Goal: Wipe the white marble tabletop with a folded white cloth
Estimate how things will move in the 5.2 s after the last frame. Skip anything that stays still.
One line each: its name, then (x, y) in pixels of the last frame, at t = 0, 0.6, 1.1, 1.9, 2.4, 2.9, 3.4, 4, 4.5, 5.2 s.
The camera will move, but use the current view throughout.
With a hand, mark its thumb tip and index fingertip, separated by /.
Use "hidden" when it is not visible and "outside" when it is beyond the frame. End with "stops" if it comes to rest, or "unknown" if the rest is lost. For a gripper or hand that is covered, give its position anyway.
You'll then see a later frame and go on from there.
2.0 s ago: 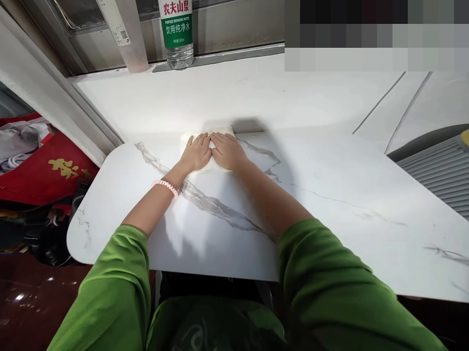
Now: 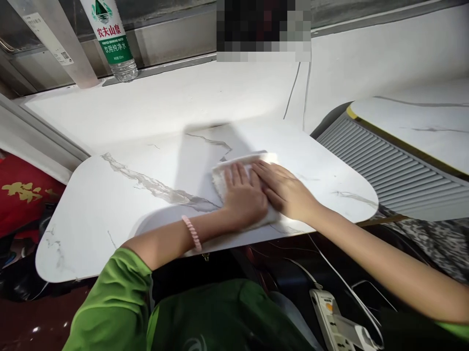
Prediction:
folded white cloth: (247, 188) (289, 154) (264, 130) (268, 195) (251, 162) (238, 137) (239, 157) (230, 197) (205, 141) (206, 186)
left hand: (263, 190)/(252, 169) (296, 154)/(289, 137) (267, 124)/(267, 115) (281, 197)/(273, 177) (258, 161)/(253, 147) (242, 129)/(242, 122) (244, 154)/(242, 142) (238, 203)/(233, 180) (205, 139)/(208, 131) (206, 187)/(202, 170)
right hand: (261, 187)/(249, 166) (297, 149)/(285, 135) (270, 122)/(262, 112) (281, 193)/(270, 169) (259, 157)/(251, 146) (244, 128)/(239, 123) (246, 153)/(239, 139) (239, 196)/(228, 173) (208, 138)/(205, 134) (210, 186)/(211, 169)

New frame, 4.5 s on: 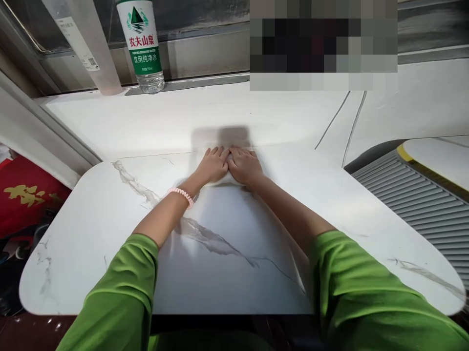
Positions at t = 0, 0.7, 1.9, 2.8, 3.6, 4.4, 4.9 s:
folded white cloth: (226, 162) (223, 218) (194, 167) (162, 200) (162, 170) (83, 249) (121, 179)
left hand: (226, 161)/(230, 151) (223, 221)/(221, 198) (191, 171)/(192, 158) (156, 206)/(159, 189) (154, 174)/(159, 162) (70, 251)/(85, 227) (115, 178)/(121, 167)
right hand: (230, 159)/(226, 154) (229, 220)/(230, 198) (198, 169)/(198, 158) (163, 204)/(163, 189) (160, 172)/(160, 162) (72, 253)/(84, 223) (119, 178)/(124, 167)

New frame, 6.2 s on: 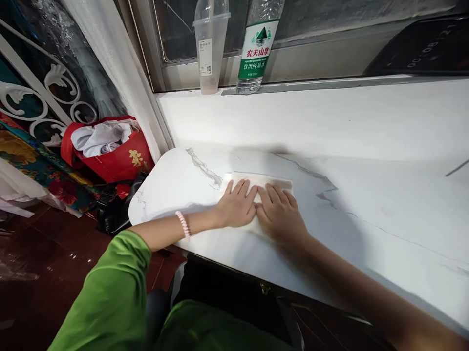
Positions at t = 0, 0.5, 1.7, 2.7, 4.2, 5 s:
folded white cloth: (255, 200) (260, 158) (297, 189) (355, 224) (406, 176) (398, 233)
left hand: (254, 203)/(255, 187) (259, 157)/(260, 147) (298, 189)/(297, 174) (385, 235)/(363, 205) (429, 176)/(413, 161) (432, 250)/(409, 218)
right hand: (260, 202)/(259, 188) (265, 157)/(262, 150) (305, 188)/(299, 175) (384, 230)/(366, 207) (428, 173)/(405, 160) (431, 241)/(396, 210)

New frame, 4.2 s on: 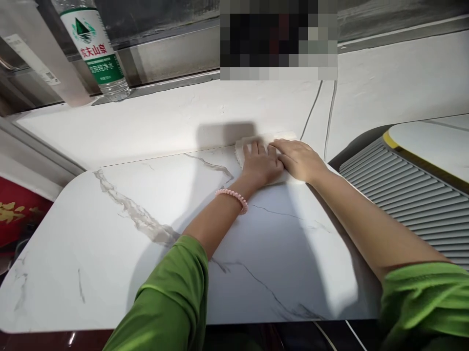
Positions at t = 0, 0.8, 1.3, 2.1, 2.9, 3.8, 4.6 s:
folded white cloth: (269, 159) (266, 218) (249, 177) (246, 178) (219, 179) (206, 216) (184, 173)
left hand: (278, 158)/(270, 146) (283, 230)/(270, 201) (255, 176)/(250, 161) (251, 181)/(245, 165) (222, 183)/(221, 167) (208, 225)/(206, 200) (182, 177)/(183, 163)
right hand: (278, 154)/(266, 145) (283, 219)/(262, 196) (256, 171)/(248, 162) (253, 176)/(244, 163) (224, 177)/(219, 167) (210, 219)/(207, 199) (186, 171)/(184, 162)

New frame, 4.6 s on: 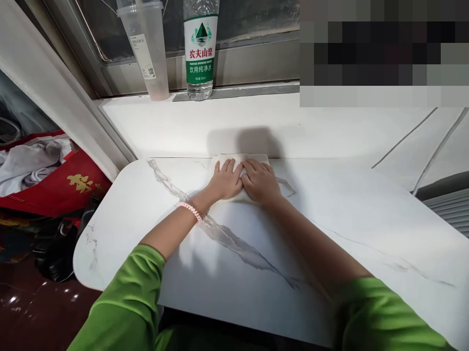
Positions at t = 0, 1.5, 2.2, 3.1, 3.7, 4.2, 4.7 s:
folded white cloth: (240, 175) (217, 173) (210, 221) (175, 176) (172, 177) (137, 220) (128, 224)
left hand: (239, 179)/(240, 164) (214, 178)/(216, 165) (210, 233)/(210, 209) (172, 176)/(176, 165) (170, 178)/(174, 166) (134, 225)/(142, 206) (124, 228)/(134, 209)
right hand: (245, 174)/(240, 164) (220, 175)/(217, 166) (215, 226)/(213, 204) (176, 172)/(177, 163) (174, 174)/(175, 162) (135, 222)/(144, 202) (124, 225)/(133, 204)

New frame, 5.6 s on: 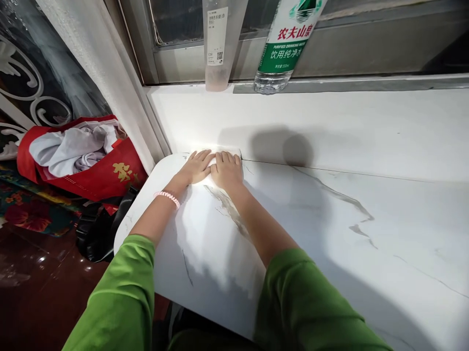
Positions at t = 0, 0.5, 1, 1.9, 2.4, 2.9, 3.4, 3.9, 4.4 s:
folded white cloth: (212, 168) (235, 209) (270, 278) (279, 176) (325, 272) (352, 219) (342, 182) (433, 293) outside
left hand: (211, 167)/(214, 156) (233, 216)/(234, 195) (277, 294)/(272, 254) (278, 180)/(278, 165) (337, 289)/(326, 248) (365, 226)/(358, 201) (350, 187)/(346, 169) outside/(445, 268) outside
right hand: (217, 165)/(217, 155) (240, 211)/(238, 193) (278, 282)/(272, 248) (283, 176)/(278, 163) (340, 279)/(326, 243) (370, 220)/(352, 201) (357, 184)/(344, 167) outside/(435, 260) outside

